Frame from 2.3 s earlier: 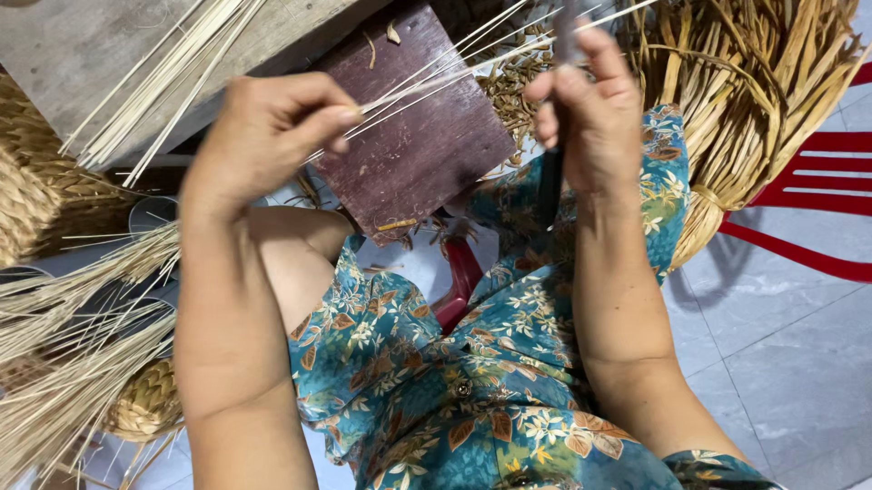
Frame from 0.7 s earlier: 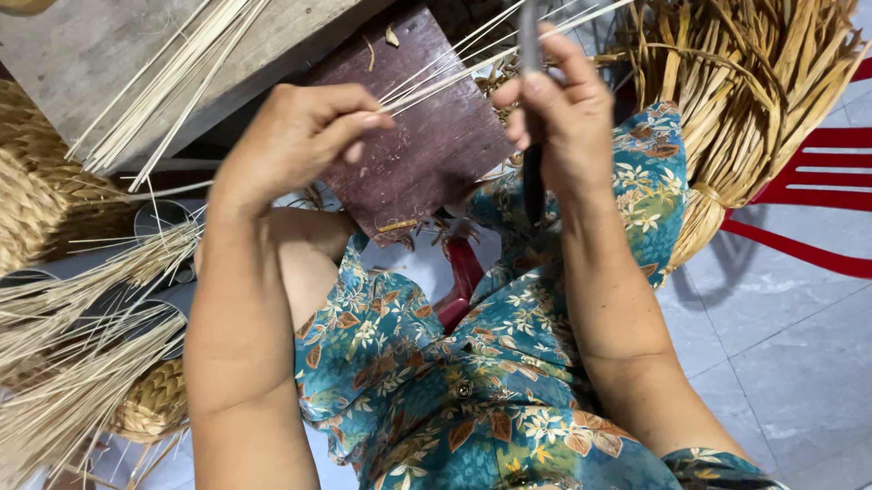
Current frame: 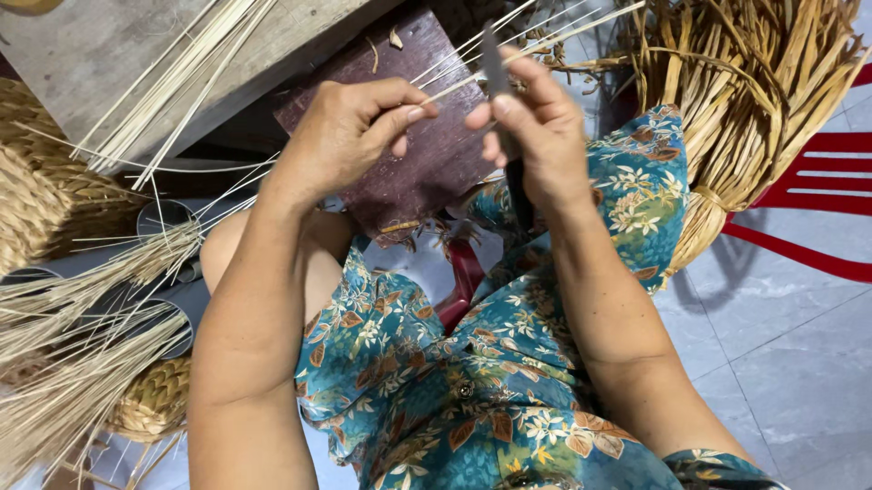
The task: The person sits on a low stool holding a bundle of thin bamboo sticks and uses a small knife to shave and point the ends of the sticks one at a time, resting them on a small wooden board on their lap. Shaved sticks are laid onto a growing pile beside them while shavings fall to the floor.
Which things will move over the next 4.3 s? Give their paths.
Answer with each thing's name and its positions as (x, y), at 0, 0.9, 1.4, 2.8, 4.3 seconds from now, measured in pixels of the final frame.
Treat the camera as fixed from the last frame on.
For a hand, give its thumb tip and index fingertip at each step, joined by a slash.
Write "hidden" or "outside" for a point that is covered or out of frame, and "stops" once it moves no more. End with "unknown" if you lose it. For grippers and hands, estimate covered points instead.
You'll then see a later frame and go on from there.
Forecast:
small black-handled knife: (507, 131) (681, 74) (503, 136) (486, 149) (466, 144)
thin bamboo stick: (388, 117) (443, 47) (477, 83) (518, 71) (611, 42)
left hand: (420, 112)/(432, 109) (372, 73)/(376, 56) (416, 103)/(418, 105) (328, 121)/(337, 123) (437, 51)/(441, 14)
right hand: (501, 99)/(501, 51) (711, 34)/(720, 13) (495, 107)/(488, 68) (475, 117)/(468, 77) (458, 114)/(448, 99)

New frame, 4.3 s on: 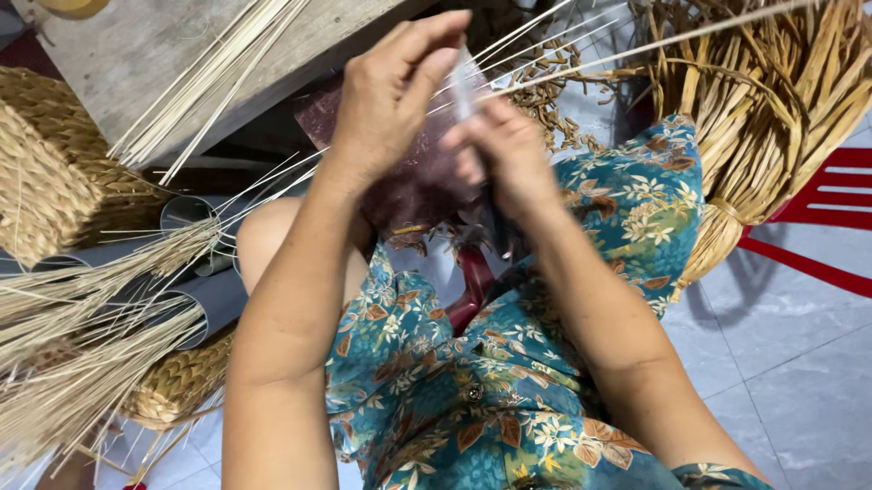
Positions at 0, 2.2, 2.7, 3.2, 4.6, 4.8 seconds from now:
small black-handled knife: (480, 150) (464, 169) (469, 166) (467, 168) (475, 158) (476, 159)
thin bamboo stick: hidden hidden hidden hidden (244, 9) (269, 37)
right hand: (473, 120)/(463, 106) (446, 130)/(431, 123) (451, 127)/(435, 118) (449, 127)/(435, 118) (460, 118)/(444, 107) (460, 120)/(446, 100)

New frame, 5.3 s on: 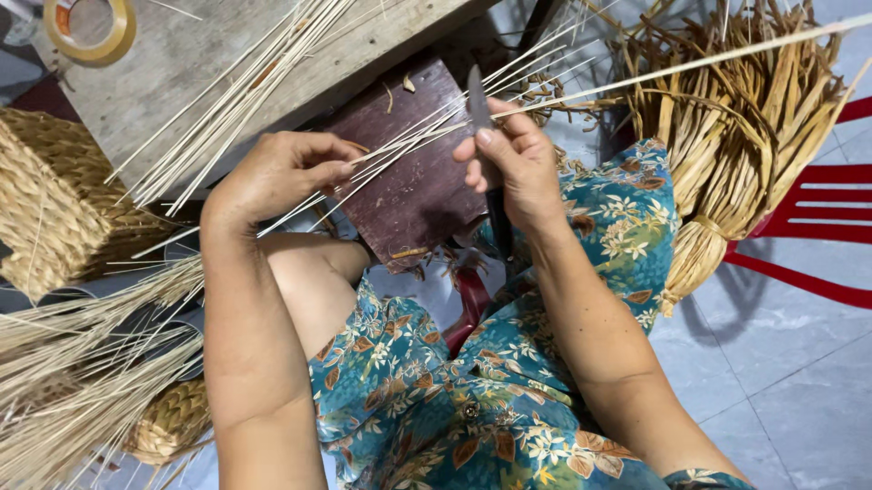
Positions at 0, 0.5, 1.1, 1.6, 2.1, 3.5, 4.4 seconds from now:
small black-handled knife: (489, 166) (540, 145) (692, 146) (512, 163) (670, 143) (574, 172) (517, 162)
thin bamboo stick: (511, 113) (447, 129) (395, 135) (413, 137) (427, 129) (380, 140) (413, 144)
left hand: (356, 167)/(366, 158) (398, 150)/(406, 147) (344, 155)/(356, 152) (392, 146)/(398, 145) (340, 154)/(352, 150) (370, 144)/(380, 142) (396, 154)/(401, 159)
right hand: (481, 131)/(475, 102) (540, 110)/(532, 91) (754, 89)/(759, 68) (508, 127)/(503, 95) (708, 91)/(719, 64) (578, 122)/(577, 82) (514, 134)/(507, 101)

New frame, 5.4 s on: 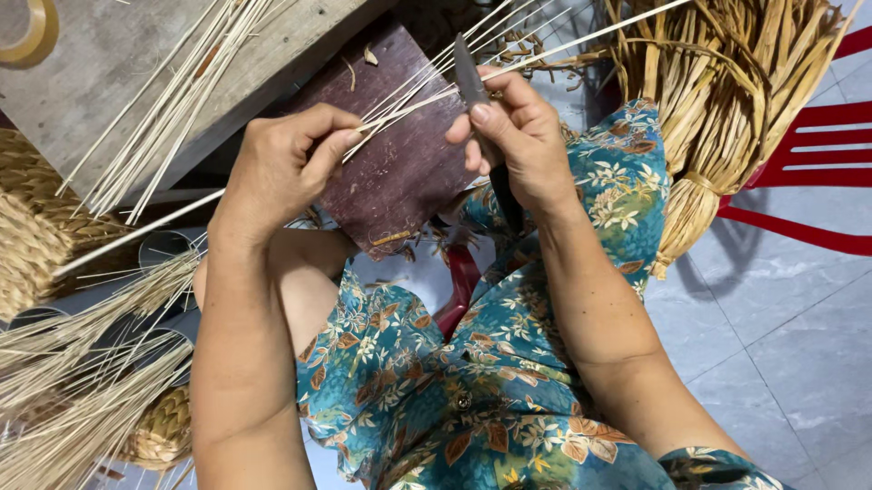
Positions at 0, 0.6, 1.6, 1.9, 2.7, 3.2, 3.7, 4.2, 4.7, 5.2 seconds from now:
small black-handled knife: (488, 136) (492, 131) (498, 135) (482, 145) (524, 123) (602, 108) (526, 117) (575, 116) (532, 117) (497, 144)
thin bamboo stick: (381, 121) (388, 121) (405, 113) (408, 119) (400, 116) (410, 116) (404, 117) (425, 116) (434, 112) (435, 118)
left hand: (361, 135)/(362, 127) (361, 137)/(369, 138) (374, 130)/(382, 128) (388, 133)/(392, 134) (388, 125)/(399, 122) (377, 132)/(385, 133) (387, 127)/(398, 125) (392, 131)/(401, 129) (399, 133)/(409, 127) (402, 134)/(413, 132)
right hand: (479, 103)/(469, 73) (486, 101)/(479, 69) (485, 104)/(478, 65) (478, 119)/(471, 87) (512, 94)/(511, 51) (617, 48)/(617, 18) (510, 93)/(505, 56) (581, 61)/(580, 41) (522, 88)/(517, 58) (493, 112)/(487, 80)

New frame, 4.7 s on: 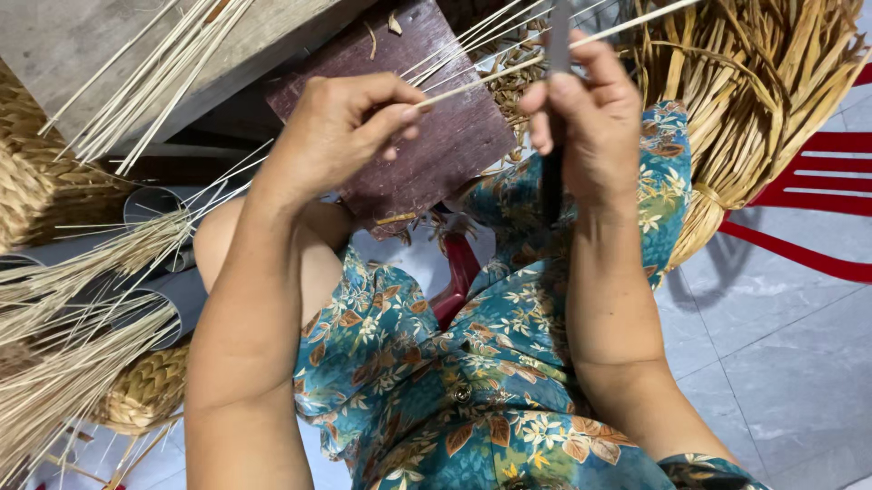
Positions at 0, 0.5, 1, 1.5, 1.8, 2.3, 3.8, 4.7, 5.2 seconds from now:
small black-handled knife: (556, 109) (516, 132) (524, 122) (474, 153) (596, 106) (518, 130) (506, 129) (557, 113) (490, 136)
thin bamboo stick: (456, 91) (457, 97) (447, 100) (463, 96) (466, 95) (443, 97) (434, 89) (479, 62) (545, 53)
left hand: (418, 109)/(428, 104) (422, 110)/(433, 110) (431, 109)/(440, 108) (428, 108)/(432, 114) (424, 110)/(429, 113) (421, 109)/(437, 100) (380, 105)/(394, 106) (394, 105)/(399, 67) (407, 101)/(414, 111)
right hand: (550, 77)/(548, 45) (517, 98)/(514, 64) (531, 93)/(532, 48) (475, 126)/(466, 89) (600, 58)/(602, 25) (511, 100)/(512, 49) (508, 92)/(506, 56) (568, 66)/(571, 23) (491, 102)/(487, 62)

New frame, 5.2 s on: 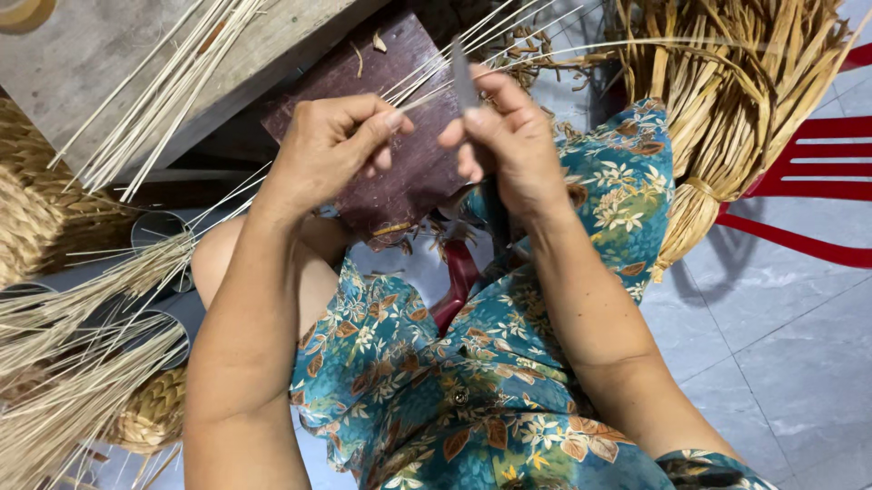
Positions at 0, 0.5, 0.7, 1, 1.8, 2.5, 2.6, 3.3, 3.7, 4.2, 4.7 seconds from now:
small black-handled knife: (478, 143) (534, 122) (495, 132) (518, 120) (523, 119) (557, 117) (527, 121) (548, 133) (530, 121) (526, 143) (568, 119)
thin bamboo stick: (525, 60) (440, 84) (442, 84) (411, 101) (383, 110) (342, 128) (360, 131) (317, 129) (346, 130) (352, 123) (365, 124)
left hand: (394, 115)/(402, 124) (344, 126)/(356, 138) (340, 134)/(354, 142) (340, 136)/(341, 107) (344, 134)/(349, 118) (343, 131)/(352, 135) (365, 132)/(371, 132) (357, 111)/(356, 107) (369, 120)/(368, 122) (381, 109)/(379, 104) (389, 120)/(388, 113)
right hand: (476, 110)/(471, 72) (533, 78)/(535, 39) (496, 96)/(498, 58) (519, 81)/(517, 50) (523, 82)/(521, 48) (562, 67)/(563, 32) (529, 80)/(528, 47) (553, 79)/(568, 28) (532, 78)/(532, 44) (523, 101)/(521, 52) (585, 64)/(581, 34)

